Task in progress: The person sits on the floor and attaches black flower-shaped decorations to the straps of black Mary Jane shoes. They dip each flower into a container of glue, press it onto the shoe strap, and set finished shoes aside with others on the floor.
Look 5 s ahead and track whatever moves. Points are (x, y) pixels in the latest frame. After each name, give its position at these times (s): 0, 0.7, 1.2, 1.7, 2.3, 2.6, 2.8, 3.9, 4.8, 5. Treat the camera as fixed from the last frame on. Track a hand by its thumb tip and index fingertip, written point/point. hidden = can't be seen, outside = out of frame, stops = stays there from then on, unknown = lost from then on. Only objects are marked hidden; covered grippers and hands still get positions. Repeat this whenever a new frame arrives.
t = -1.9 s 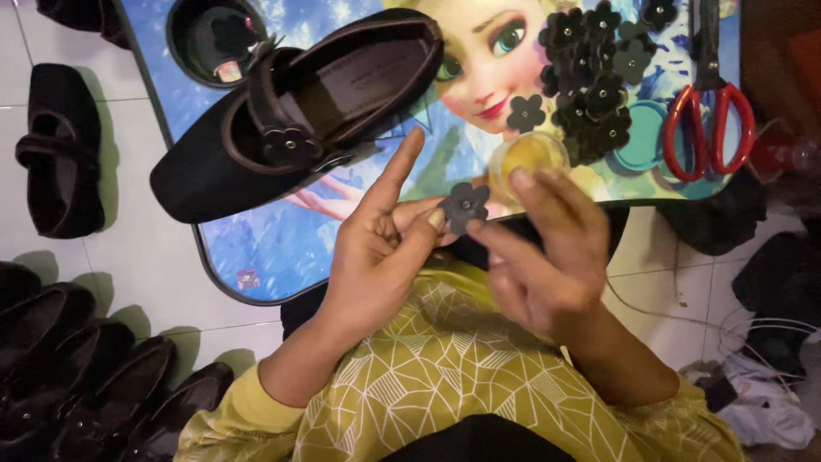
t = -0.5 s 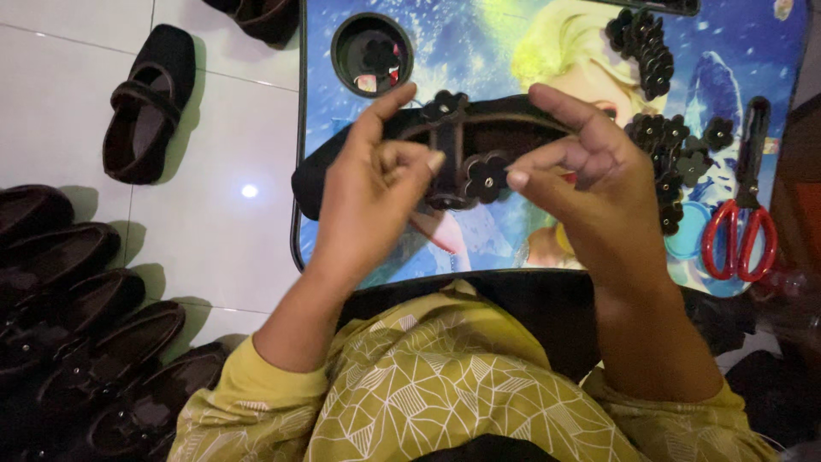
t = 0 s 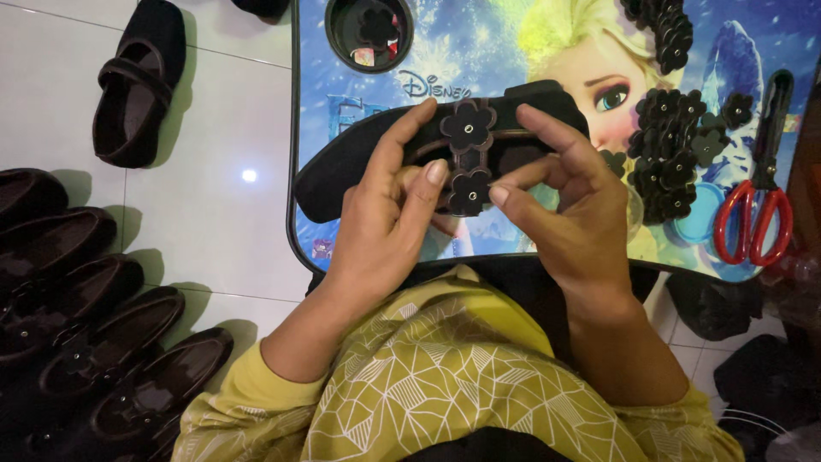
black Mary Jane shoe: (436, 151) (456, 159) (457, 154) (466, 159) (473, 171) (481, 179) (488, 180) (483, 169) (493, 170) (480, 174)
black flower decoration: (471, 194) (490, 196) (489, 194) (492, 200) (500, 217) (508, 225) (512, 226) (484, 184) (496, 185) (479, 211)
left hand: (441, 166)/(427, 101) (484, 197)/(455, 115) (483, 193)/(441, 103) (487, 200)/(443, 116) (494, 211)/(466, 144) (504, 224)/(473, 146) (513, 227)/(475, 144) (495, 125)/(472, 74) (510, 104)/(496, 62) (524, 96)/(523, 65)
right hand: (493, 196)/(525, 116) (512, 197)/(550, 123) (508, 196)/(551, 117) (507, 206)/(552, 124) (523, 215)/(583, 131) (535, 185)/(539, 158) (532, 183)/(574, 159) (474, 189)/(553, 87) (497, 229)/(577, 147) (565, 297)/(618, 244)

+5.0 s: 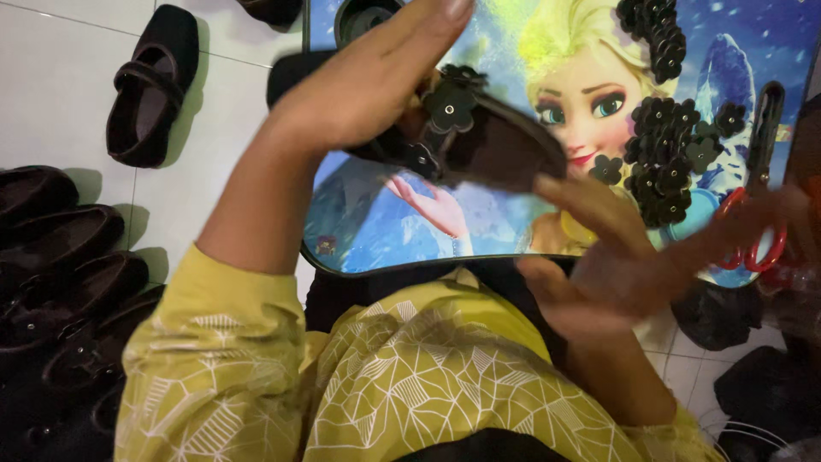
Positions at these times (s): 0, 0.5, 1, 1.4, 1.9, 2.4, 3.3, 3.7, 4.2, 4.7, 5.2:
black Mary Jane shoe: (421, 122) (434, 136) (440, 120) (443, 119) (454, 116) (462, 120) outside outside outside outside hidden
black Mary Jane shoe: (153, 87) (153, 87) (153, 87) (153, 87) (153, 87) (153, 87) (153, 87) (153, 87) (153, 87) (153, 87) (335, 160)
black flower decoration: (421, 160) (421, 108) (422, 101) (424, 96) (445, 88) (451, 97) (248, 416) outside (291, 459) hidden hidden
left hand: (446, 17)/(463, 7) (489, 52)/(468, 37) (428, 110)/(439, 75) (412, 131)/(373, 50) (423, 131)/(394, 54) (404, 127)/(388, 97) outside outside outside (297, 174)/(245, 129) (324, 154)/(303, 143)
right hand: (506, 247)/(556, 184) (472, 189)/(600, 130) (458, 107)/(497, 45) (449, 149)/(579, 86) (459, 146)/(569, 88) (436, 269)/(456, 225) (417, 311)/(427, 270) (441, 306)/(462, 265) (440, 321)/(456, 253) (545, 317)/(639, 250) (691, 323)/outside

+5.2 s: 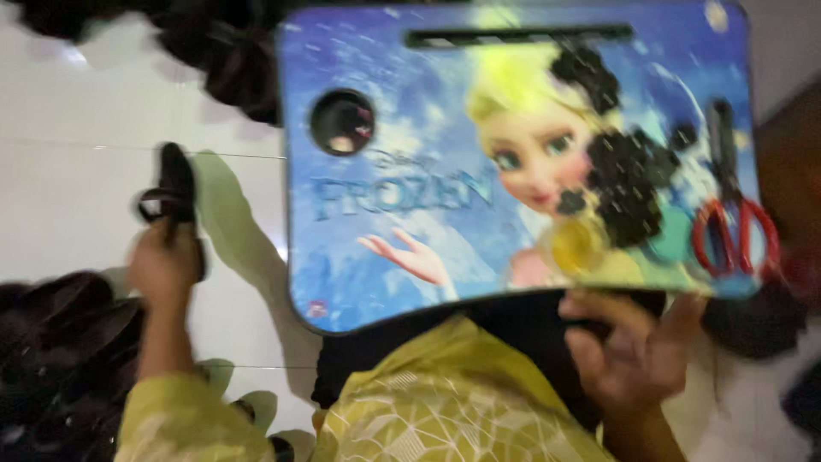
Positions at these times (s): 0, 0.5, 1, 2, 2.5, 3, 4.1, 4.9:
black Mary Jane shoe: (172, 209) (342, 188) (397, 207) (436, 221) stops
black flower decoration: hidden hidden (685, 215) (692, 216) (706, 221) (706, 220) (539, 309) (540, 290)
left hand: (188, 208)/(167, 200) (357, 264)/(368, 249) (438, 260)/(429, 235) (578, 285)/(589, 284) (576, 284)/(589, 282) (582, 296)/(597, 285) (541, 312)/(544, 304) (536, 297)/(539, 273)
right hand: (577, 331)/(706, 294) (694, 275)/(797, 257) (680, 217)/(781, 170) (707, 217)/(802, 190) (688, 226)/(795, 189) (687, 226)/(793, 189) (577, 296)/(603, 264) (581, 323)/(612, 299)

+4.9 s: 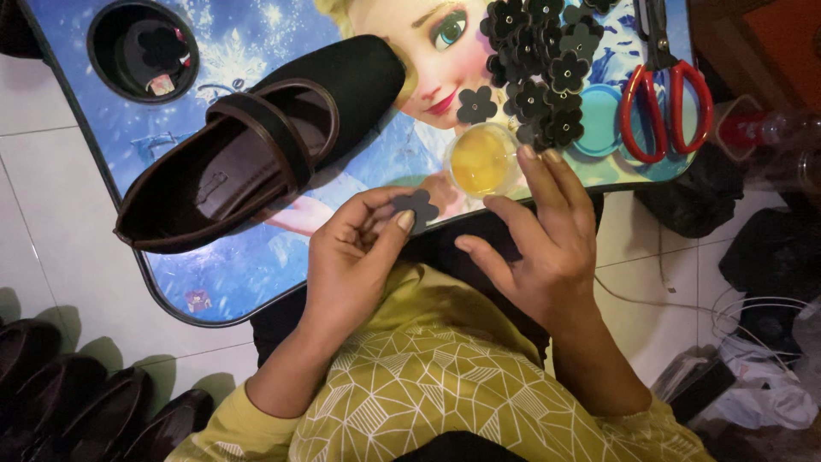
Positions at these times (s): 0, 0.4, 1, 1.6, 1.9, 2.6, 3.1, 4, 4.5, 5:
black Mary Jane shoe: (260, 145) (260, 145) (260, 145) (260, 145) (260, 145) (260, 145) (252, 138) (224, 178) (219, 179) (214, 181)
black flower decoration: (414, 209) (429, 221) (410, 235) (403, 241) (405, 250) (366, 260) (265, 237) (169, 263) (178, 253) (180, 245)
left hand: (406, 219)/(409, 188) (412, 241)/(408, 179) (391, 252)/(362, 168) (375, 260)/(331, 177) (374, 269)/(329, 183) (310, 257)/(273, 195) (217, 233)/(193, 230) (194, 274)/(183, 228) (198, 264)/(189, 237) (197, 251)/(193, 252)
right hand: (464, 239)/(493, 202) (479, 247)/(461, 225) (444, 245)/(414, 222) (436, 265)/(404, 252) (436, 275)/(403, 259) (398, 250)/(400, 203) (303, 237)/(293, 150) (223, 261)/(142, 165) (227, 242)/(141, 159) (223, 241)/(156, 158)

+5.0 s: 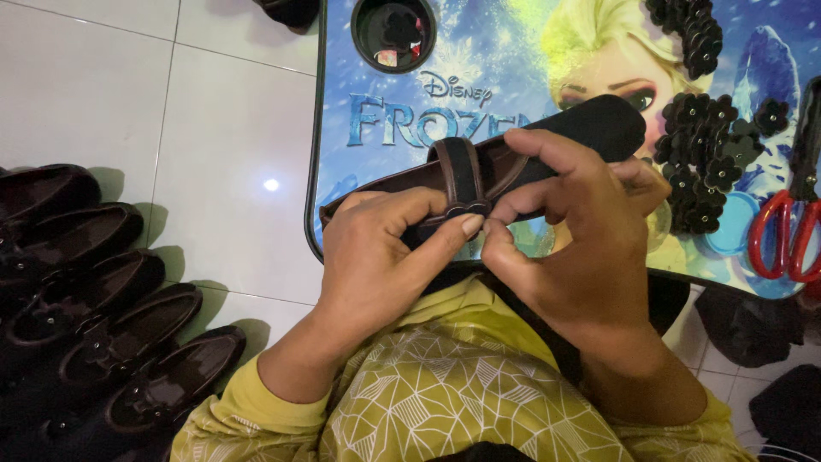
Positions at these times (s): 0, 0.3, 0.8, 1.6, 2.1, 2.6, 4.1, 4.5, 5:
black Mary Jane shoe: (482, 169) (481, 172) (490, 194) (428, 153) (442, 135) (456, 124) stops
black flower decoration: (466, 213) (464, 202) (471, 197) (393, 171) (451, 112) (501, 109) stops
black flower decoration: hidden hidden hidden hidden hidden hidden (779, 203) (734, 240) (685, 277)
black flower decoration: hidden hidden hidden hidden hidden (722, 169) (625, 150) stops
left hand: (475, 223)/(453, 221) (479, 205)/(454, 209) (529, 215)/(492, 217) (484, 196)/(453, 195) (544, 186)/(503, 128) (682, 271)/(698, 220) (719, 246)/(726, 182) (696, 240)/(697, 198) (661, 278)/(668, 251)
right hand: (487, 222)/(517, 141) (493, 229)/(535, 144) (608, 320)/(675, 274) (797, 297)/outside (766, 153)/outside outside (767, 185)/outside (734, 262)/outside (652, 287)/(683, 258)

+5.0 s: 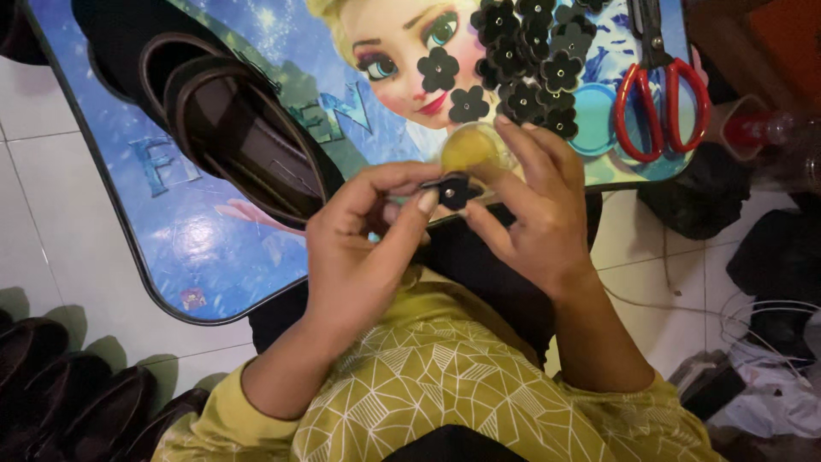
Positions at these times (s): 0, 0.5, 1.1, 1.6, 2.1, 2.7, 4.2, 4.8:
black Mary Jane shoe: (216, 109) (216, 109) (216, 109) (216, 109) (216, 109) (216, 109) (204, 223) (199, 224)
black flower decoration: (267, 81) (267, 81) (267, 81) (267, 81) (267, 81) (267, 81) (190, 170) (186, 170)
black flower decoration: (452, 191) (391, 215) (411, 217) (390, 227) (370, 236) (349, 255) (190, 280) (167, 265)
left hand: (425, 202)/(428, 171) (379, 232)/(360, 186) (388, 229)/(384, 184) (364, 236)/(361, 180) (341, 244)/(333, 182) (311, 257)/(310, 192) (186, 314)/(141, 270) (165, 286)/(141, 269)
right hand: (470, 206)/(476, 167) (451, 218)/(482, 180) (470, 265)/(459, 240) (436, 250)/(405, 230) (409, 265)/(378, 243) (391, 255)/(386, 252) (220, 269)/(193, 192) (202, 256)/(183, 178)

